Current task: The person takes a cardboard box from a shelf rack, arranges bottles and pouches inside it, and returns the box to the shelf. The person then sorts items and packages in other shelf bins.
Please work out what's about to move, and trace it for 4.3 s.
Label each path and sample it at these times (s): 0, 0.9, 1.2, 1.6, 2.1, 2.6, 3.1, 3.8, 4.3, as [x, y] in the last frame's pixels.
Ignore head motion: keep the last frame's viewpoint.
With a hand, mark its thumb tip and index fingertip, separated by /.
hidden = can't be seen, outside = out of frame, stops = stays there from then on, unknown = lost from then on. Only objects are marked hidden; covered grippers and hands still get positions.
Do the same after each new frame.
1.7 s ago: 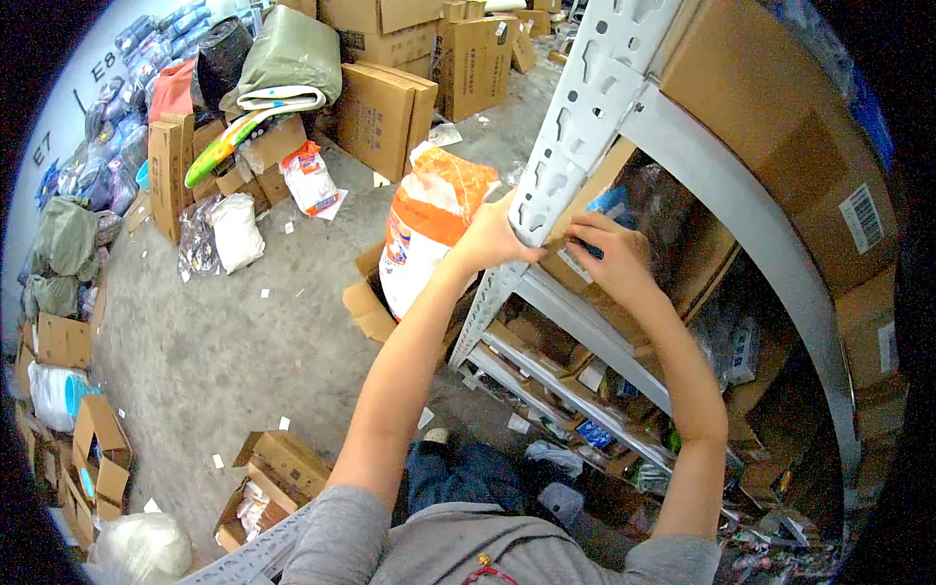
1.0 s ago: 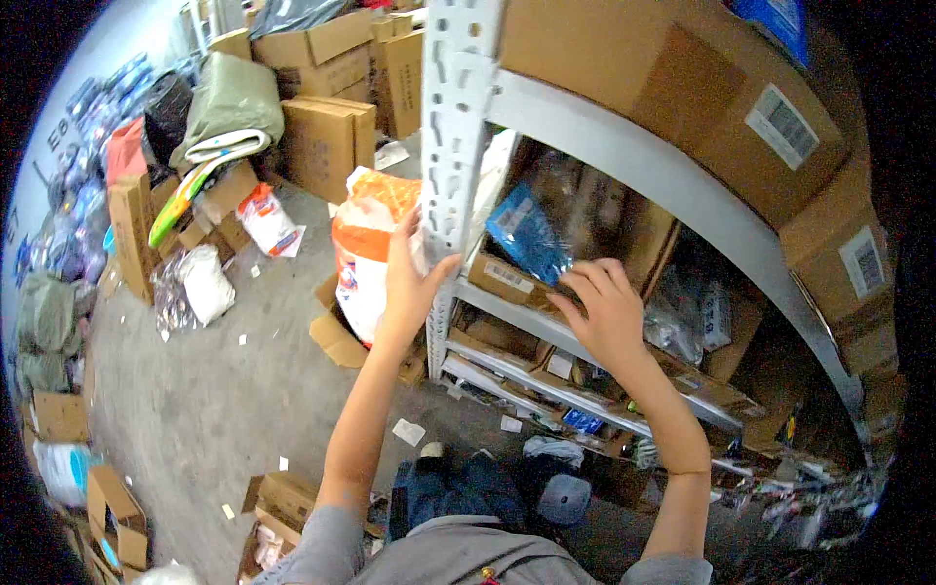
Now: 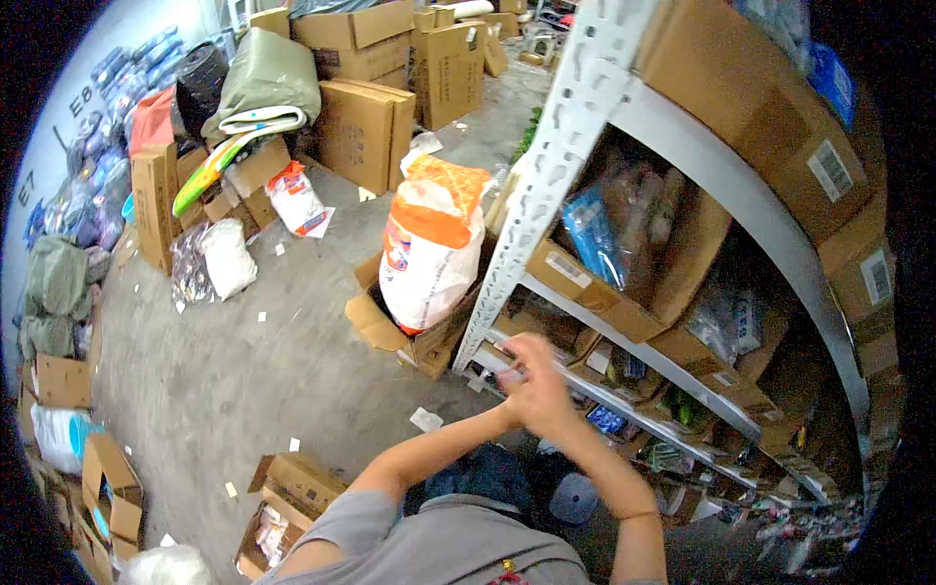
open cardboard box: [632, 252] [632, 252] [632, 252] [632, 252] [632, 252] [625, 248] [621, 261] [623, 311] [618, 318]
left hand: [541, 405]/[546, 393] [453, 422]/[449, 420] [451, 419]/[449, 416] [455, 414]/[457, 408] [532, 296]/[525, 291] [583, 261]/[560, 276] [575, 303]/[573, 312] [519, 430]/[521, 426] [575, 255]/[533, 242]
right hand: [500, 378]/[508, 350] [351, 416]/[360, 418] [358, 411]/[372, 414] [448, 372]/[442, 366] [682, 335]/[658, 346] [665, 335]/[638, 347] [666, 360]/[636, 360] [678, 408]/[688, 366] [707, 335]/[712, 348]

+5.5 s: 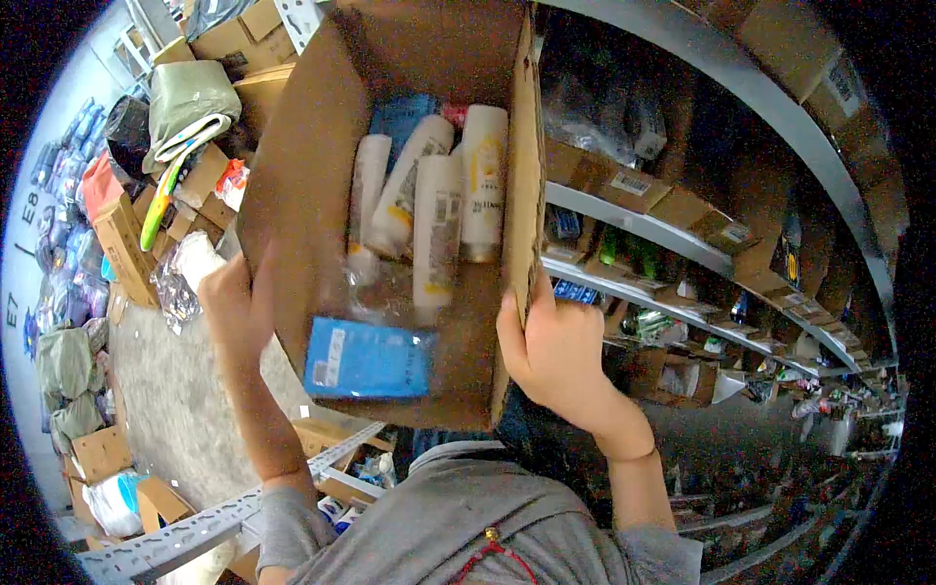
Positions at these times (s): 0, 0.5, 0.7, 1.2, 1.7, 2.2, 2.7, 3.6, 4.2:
open cardboard box: [407, 227] [373, 284] [360, 324] [320, 352] [325, 357] [347, 365] [384, 371] [414, 379] [429, 383]
left hand: [270, 245]/[255, 275] [259, 378]/[260, 398] [262, 407]/[262, 425] [251, 408]/[259, 426] [294, 412]/[295, 419] [340, 412]/[347, 424] [379, 408]/[381, 412] [411, 404]/[415, 410] [436, 416]/[435, 423]
right hand: [501, 305]/[540, 242] [498, 396]/[517, 336] [471, 397]/[481, 346] [368, 339]/[381, 331] [370, 333]/[368, 321] [388, 340]/[382, 328] [427, 348]/[423, 339] [442, 361]/[439, 354] [461, 370]/[455, 359]

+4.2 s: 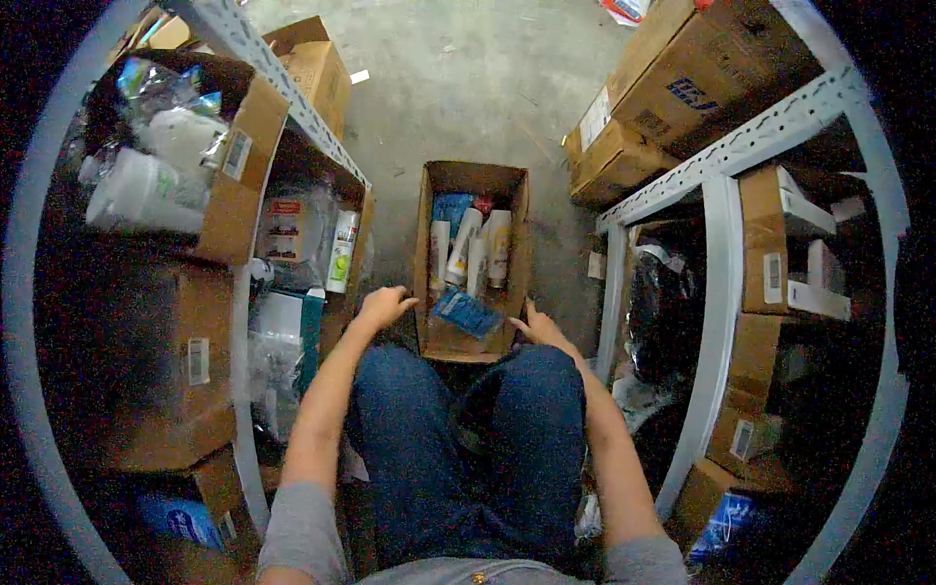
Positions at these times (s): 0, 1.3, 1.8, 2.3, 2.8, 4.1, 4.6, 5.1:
blue pouch: [465, 313] [460, 310] [460, 321] [463, 290] [447, 283] [460, 278] [480, 293] [499, 288]
clear plastic bag: [464, 317] [460, 315] [463, 317] [469, 282] [456, 283] [469, 281] [486, 297] [450, 295]
left hand: [414, 298]/[399, 296] [440, 346]/[435, 340] [456, 341]/[440, 321] [454, 322]/[431, 307] [445, 299]/[450, 298] [447, 289]/[453, 285] [462, 298]/[468, 300] [427, 286]/[435, 287]
right hand: [514, 317]/[530, 297] [467, 331]/[481, 304] [478, 319]/[481, 304] [498, 284]/[500, 280] [512, 274]/[508, 271] [516, 283]/[519, 269] [500, 295]/[504, 289] [522, 281]/[522, 276]

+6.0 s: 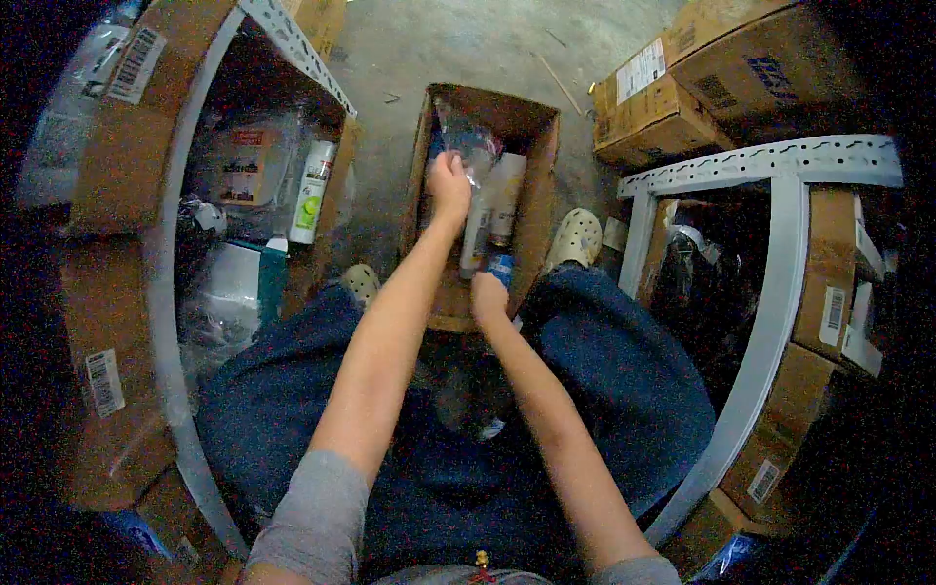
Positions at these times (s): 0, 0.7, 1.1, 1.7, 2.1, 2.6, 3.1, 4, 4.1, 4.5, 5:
clear plastic bag: [468, 143] [474, 174] [458, 189] [458, 189] [458, 189] [458, 189] [458, 189] [457, 227] [458, 230] [481, 212] [470, 166]
white and yellow bottle: [475, 234] [473, 225] [465, 271] [460, 281] [467, 277] [473, 271] [464, 256] [473, 261] stops
white and yellow bottle: [466, 184] [466, 184] [463, 191] [461, 218] [447, 260] [448, 264] [450, 267] [457, 264] [455, 262] [464, 263] [461, 272]
left hand: [456, 156]/[454, 155] [439, 174]/[441, 191] [454, 231]/[433, 222] [456, 251]/[448, 249] [441, 298]/[430, 300] [453, 300]/[441, 294] [462, 277]/[442, 269] [468, 285]/[447, 271] [468, 284]/[445, 270] [467, 280]/[449, 242] [452, 287]/[438, 256]
right hand: [476, 287]/[480, 287] [455, 266]/[478, 260] [493, 293]/[462, 286] [479, 304]/[456, 305] [480, 299]/[465, 297] [469, 303]/[465, 295] [469, 288]/[470, 283] [475, 276]/[482, 272] [473, 270]/[479, 268] [490, 228]/[486, 227] [482, 197]/[479, 197]

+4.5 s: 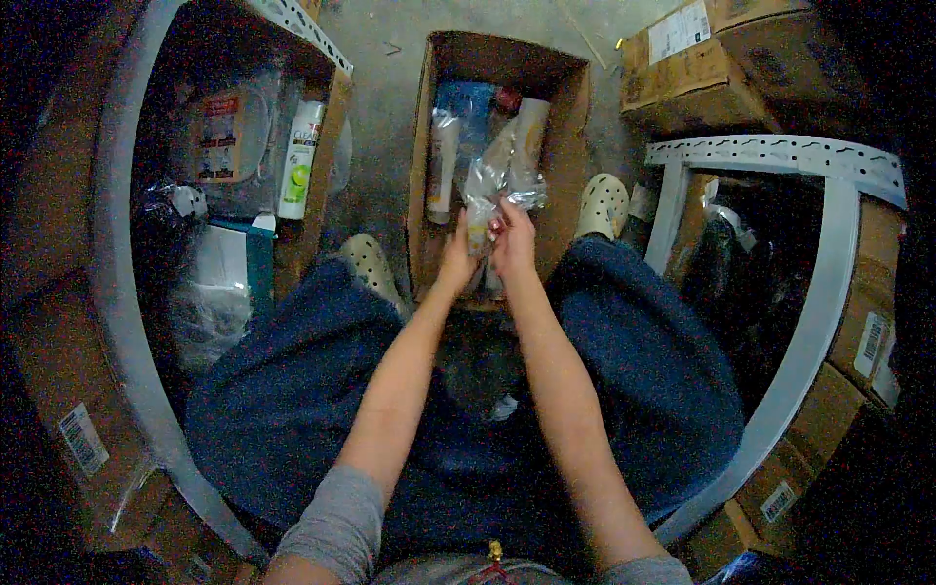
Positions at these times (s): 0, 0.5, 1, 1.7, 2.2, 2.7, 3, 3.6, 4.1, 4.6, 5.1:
clear plastic bag: [502, 178] [486, 122] [486, 130] [486, 130] [486, 130] [486, 130] [486, 130] [486, 130] [486, 130] [486, 130] [498, 154]
white and yellow bottle: [442, 168] [442, 168] [442, 168] [445, 162] [442, 249] [446, 231] [444, 231] [435, 233] stops
white and yellow bottle: [528, 145] [528, 145] [528, 145] [528, 145] [528, 145] [528, 145] [528, 145] [530, 136] [515, 134] [506, 236] [507, 236]
left hand: [479, 252]/[459, 209] [462, 259]/[446, 224] [462, 218]/[441, 194] [460, 201]/[429, 161] [467, 269]/[432, 248] [447, 253]/[430, 227] [441, 251]/[433, 223] [470, 246]/[483, 214] [472, 275]/[459, 248] [459, 279]/[458, 274] [476, 190]/[475, 185]
right hand: [509, 196]/[504, 194] [500, 159]/[496, 159] [515, 164]/[506, 171] [498, 188]/[490, 186] [507, 209]/[491, 206] [490, 225]/[496, 210] [490, 227]/[500, 200] [505, 170]/[532, 158] [491, 166]/[528, 161] [486, 251]/[517, 254] [496, 251]/[516, 244]

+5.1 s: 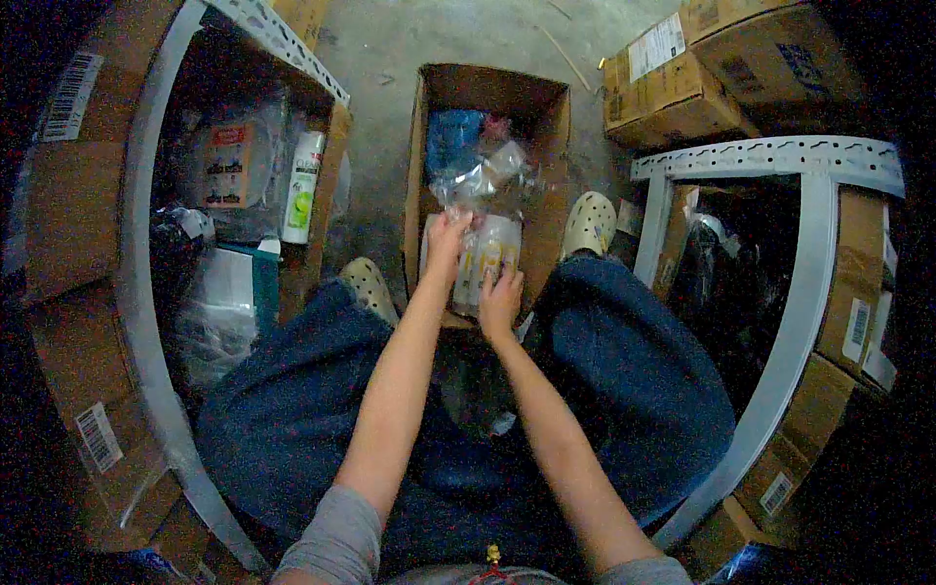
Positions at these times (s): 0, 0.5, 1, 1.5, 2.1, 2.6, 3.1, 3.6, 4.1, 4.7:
clear plastic bag: [487, 178] [478, 177] [486, 169] [467, 155] [467, 155] [467, 155] [467, 155] [474, 152] [529, 128] [519, 134]
white and yellow bottle: [499, 256] [494, 260] [493, 262] [484, 268] stops
white and yellow bottle: [487, 175] [487, 175] [487, 175] [476, 184] [476, 176] [455, 265] [450, 252] [450, 268] hidden hidden
blue pouch: [453, 142] [453, 142] [453, 142] [453, 142] [453, 142] [453, 142] [453, 142] [453, 142] [452, 150] [448, 162]
left hand: [468, 213]/[467, 209] [459, 196]/[460, 195] [452, 189]/[454, 192] [455, 201]/[452, 187] [480, 222]/[461, 211] [467, 298]/[448, 291] [461, 266]/[432, 254] [470, 175]/[461, 179] [440, 174]/[454, 168] [453, 172]/[450, 173]
right hand: [489, 271]/[508, 264] [481, 260]/[495, 249] [484, 250]/[498, 235] [496, 175]/[503, 164] [507, 180]/[514, 175] [495, 230]/[500, 227] [487, 220]/[492, 216] [496, 180]/[487, 180] [536, 172]/[522, 161] [530, 172]/[505, 166]

